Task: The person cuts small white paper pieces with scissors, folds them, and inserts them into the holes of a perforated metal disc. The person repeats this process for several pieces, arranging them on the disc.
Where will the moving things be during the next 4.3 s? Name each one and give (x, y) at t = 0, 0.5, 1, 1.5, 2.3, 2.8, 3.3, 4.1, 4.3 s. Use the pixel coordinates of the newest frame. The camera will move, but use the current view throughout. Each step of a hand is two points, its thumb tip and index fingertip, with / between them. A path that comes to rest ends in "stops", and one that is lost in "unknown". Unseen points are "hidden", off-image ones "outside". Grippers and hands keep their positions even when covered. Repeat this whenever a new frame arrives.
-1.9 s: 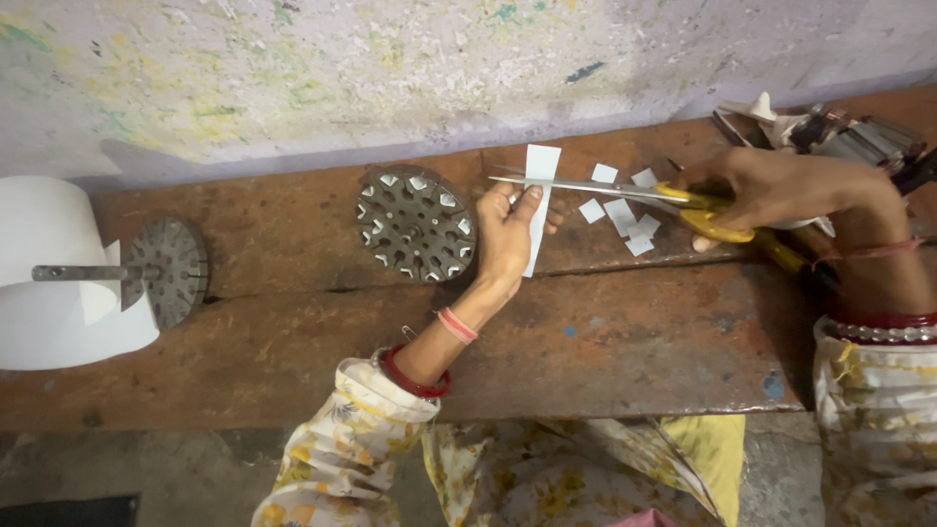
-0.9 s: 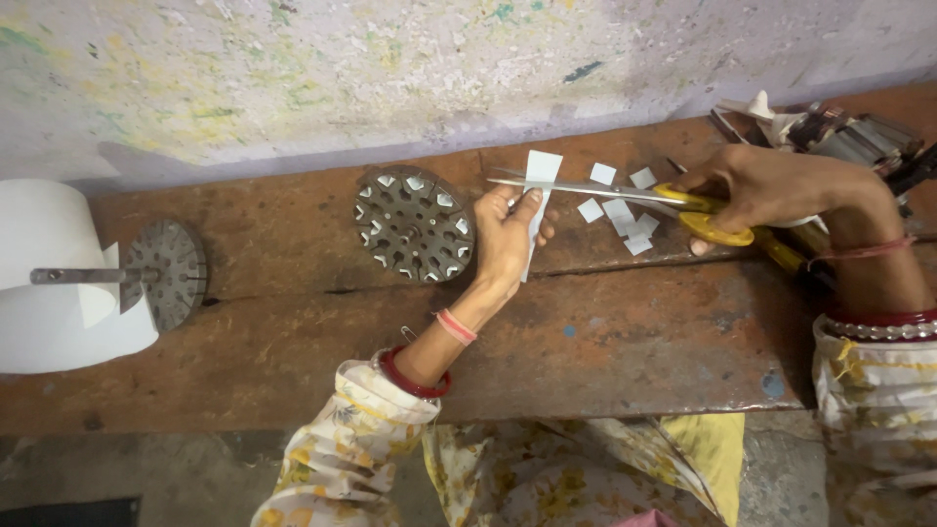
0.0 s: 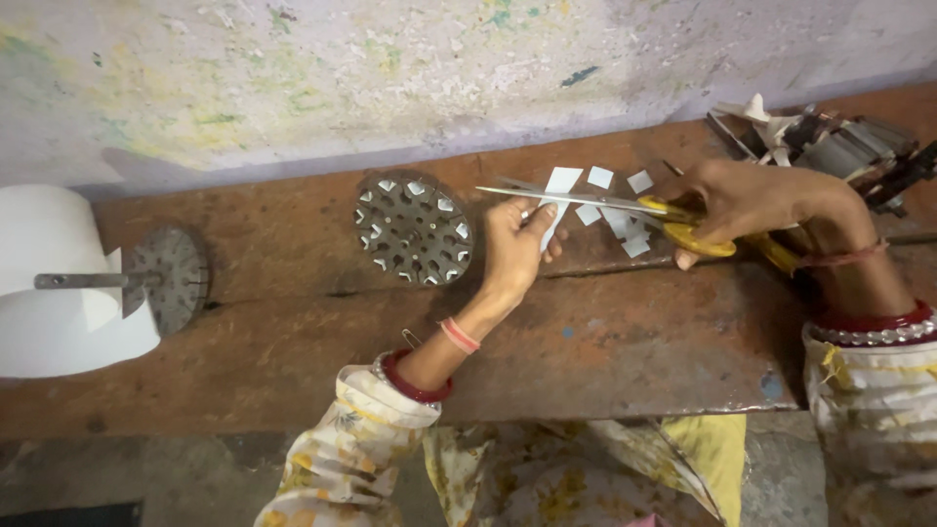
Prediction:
yellow-handled scissors: (618, 205) (615, 193) (643, 163) (634, 179) (646, 184) stops
long white paper strip: (550, 218) (548, 238) (540, 249) stops
small white paper piece: hidden hidden (546, 216) (546, 217) (575, 188) (568, 201) (566, 212) (567, 196) (575, 199)
left hand: (553, 208)/(562, 201) (560, 209)/(568, 209) (526, 220)/(535, 179) (552, 227)/(532, 199) (569, 184)/(571, 163) (562, 195)/(557, 189) (560, 204)/(558, 196) (563, 193)/(566, 182) (568, 193)/(570, 184)
right hand: (677, 269)/(668, 219) (673, 248)/(664, 197) (688, 204)/(684, 162) (680, 235)/(703, 204) (590, 170)/(586, 164) (581, 203)/(583, 183) (578, 207)/(576, 189) (581, 192)/(578, 184) (591, 185)/(582, 187)

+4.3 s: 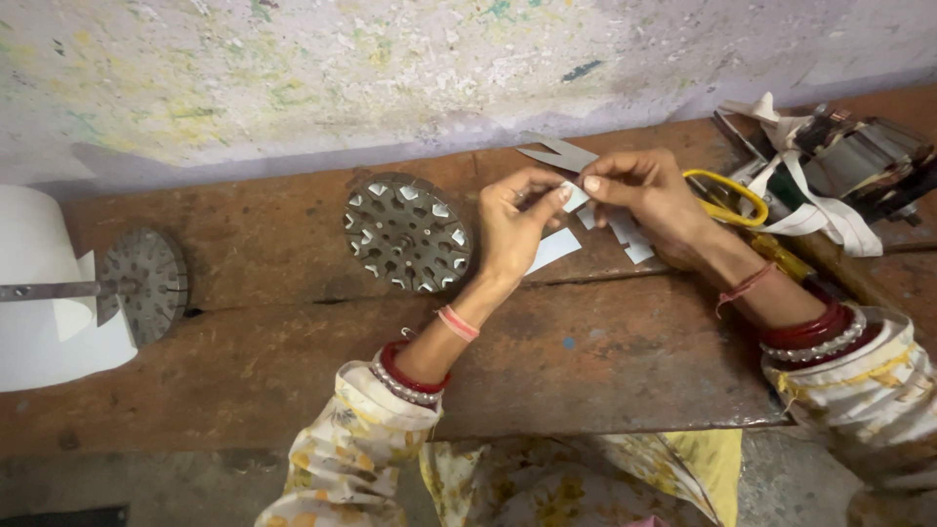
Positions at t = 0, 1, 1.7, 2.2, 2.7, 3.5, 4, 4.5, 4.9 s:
left hand: (566, 191)/(567, 181) (565, 185)/(554, 167) (560, 196)/(562, 183) (564, 192)/(567, 178) (573, 196)/(574, 185) (577, 195)/(578, 189) (570, 195)/(569, 190) (564, 196)/(559, 200) (559, 187)/(554, 187)
right hand: (590, 183)/(580, 185) (595, 193)/(597, 186) (588, 195)/(588, 177) (589, 192)/(579, 194) (588, 204)/(581, 190) (584, 193)/(586, 190) (584, 199)/(584, 189) (583, 200)/(580, 193) (584, 193)/(584, 191)

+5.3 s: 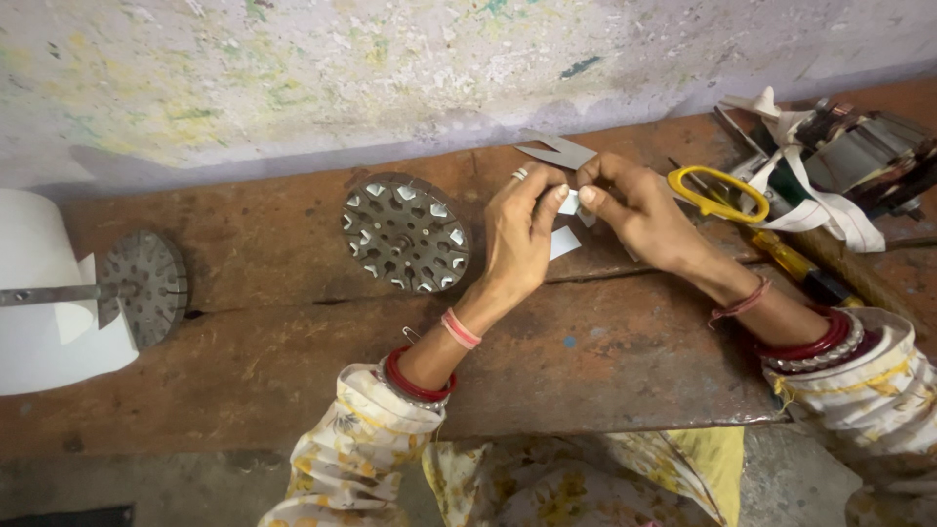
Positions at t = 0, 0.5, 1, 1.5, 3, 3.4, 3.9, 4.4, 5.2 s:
small white paper piece: (570, 202) (578, 205) (574, 203) (578, 202) (565, 200) (578, 179) (569, 168) (571, 189) (567, 196)
right hand: (579, 194)/(580, 196) (591, 194)/(593, 186) (577, 201)/(581, 195) (585, 196)/(588, 189) (570, 188)/(577, 185) (586, 176)/(583, 167) (583, 178)/(577, 162) (583, 191)/(582, 176) (573, 198)/(572, 180)

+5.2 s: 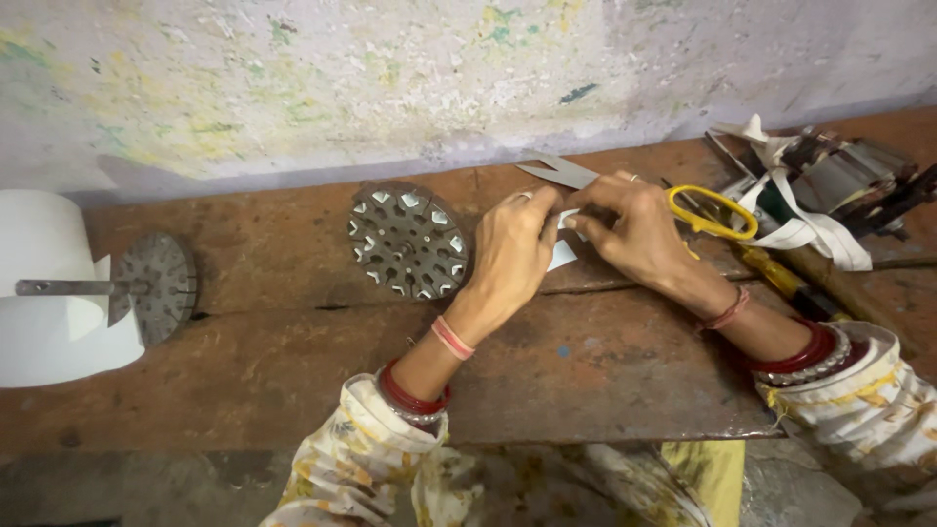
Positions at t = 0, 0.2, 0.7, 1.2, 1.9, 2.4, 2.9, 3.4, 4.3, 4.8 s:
left hand: (555, 218)/(551, 210) (557, 212)/(553, 205) (572, 209)/(570, 200) (561, 212)/(567, 208) (564, 214)/(565, 211) (566, 212)/(570, 213) (559, 219)/(559, 209) (561, 207)/(564, 196) (572, 211)/(577, 201) (572, 205)/(578, 192)
right hand: (573, 220)/(572, 203) (574, 216)/(573, 200) (586, 205)/(582, 198) (582, 208)/(581, 202) (580, 213)/(581, 208) (587, 216)/(582, 205) (581, 220)/(578, 205) (590, 206)/(584, 203) (587, 220)/(580, 209) (588, 210)/(583, 203)

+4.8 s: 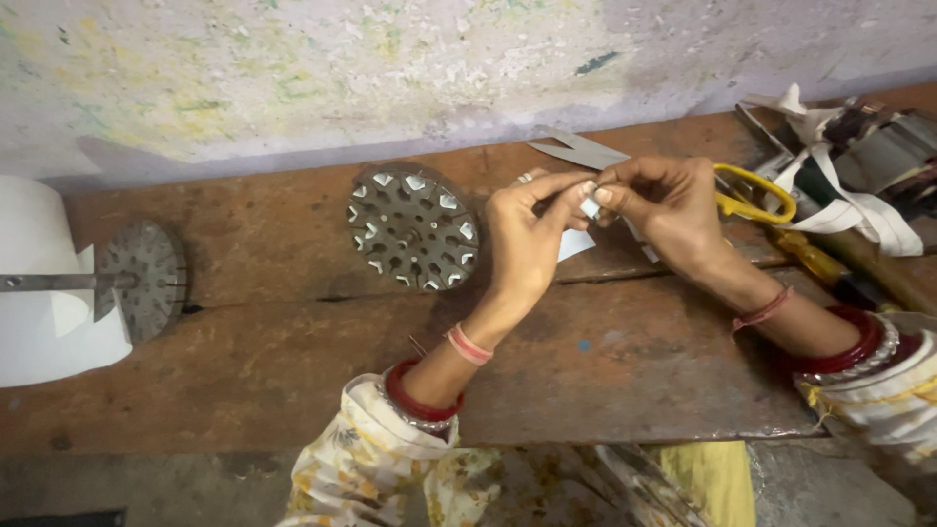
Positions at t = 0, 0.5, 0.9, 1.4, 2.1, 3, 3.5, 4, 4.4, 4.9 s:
left hand: (584, 186)/(591, 172) (589, 194)/(584, 194) (586, 195)/(585, 192) (589, 195)/(579, 204) (575, 184)/(573, 185) (589, 196)/(584, 191) (589, 199)/(587, 190) (579, 191)/(580, 180) (589, 198)/(587, 190) (583, 191)/(574, 194)
right hand: (600, 191)/(595, 184) (598, 193)/(601, 183) (597, 196)/(598, 187) (596, 201)/(593, 197) (611, 186)/(600, 193) (602, 194)/(601, 188) (603, 193)/(602, 190) (602, 194)/(602, 182) (603, 198)/(599, 196) (624, 181)/(602, 185)

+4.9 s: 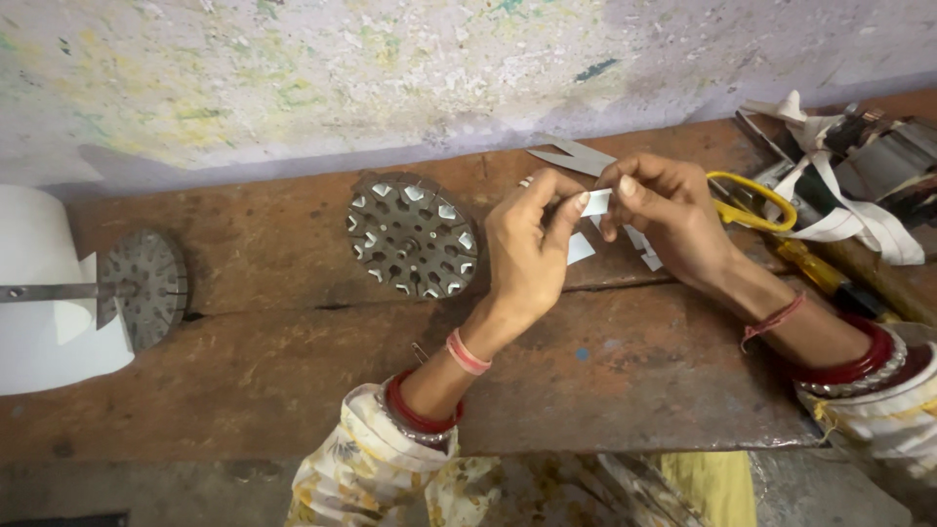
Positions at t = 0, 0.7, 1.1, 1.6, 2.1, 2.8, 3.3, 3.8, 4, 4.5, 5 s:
left hand: (583, 197)/(574, 200) (567, 178)/(584, 180) (576, 201)/(576, 177) (575, 198)/(573, 191) (580, 205)/(581, 200) (576, 199)/(574, 189) stops
right hand: (624, 186)/(602, 190) (610, 181)/(611, 175) (604, 192)/(598, 179) (596, 202)/(601, 183) (601, 199)/(603, 184) (604, 194)/(608, 175) (601, 202)/(608, 184) stops

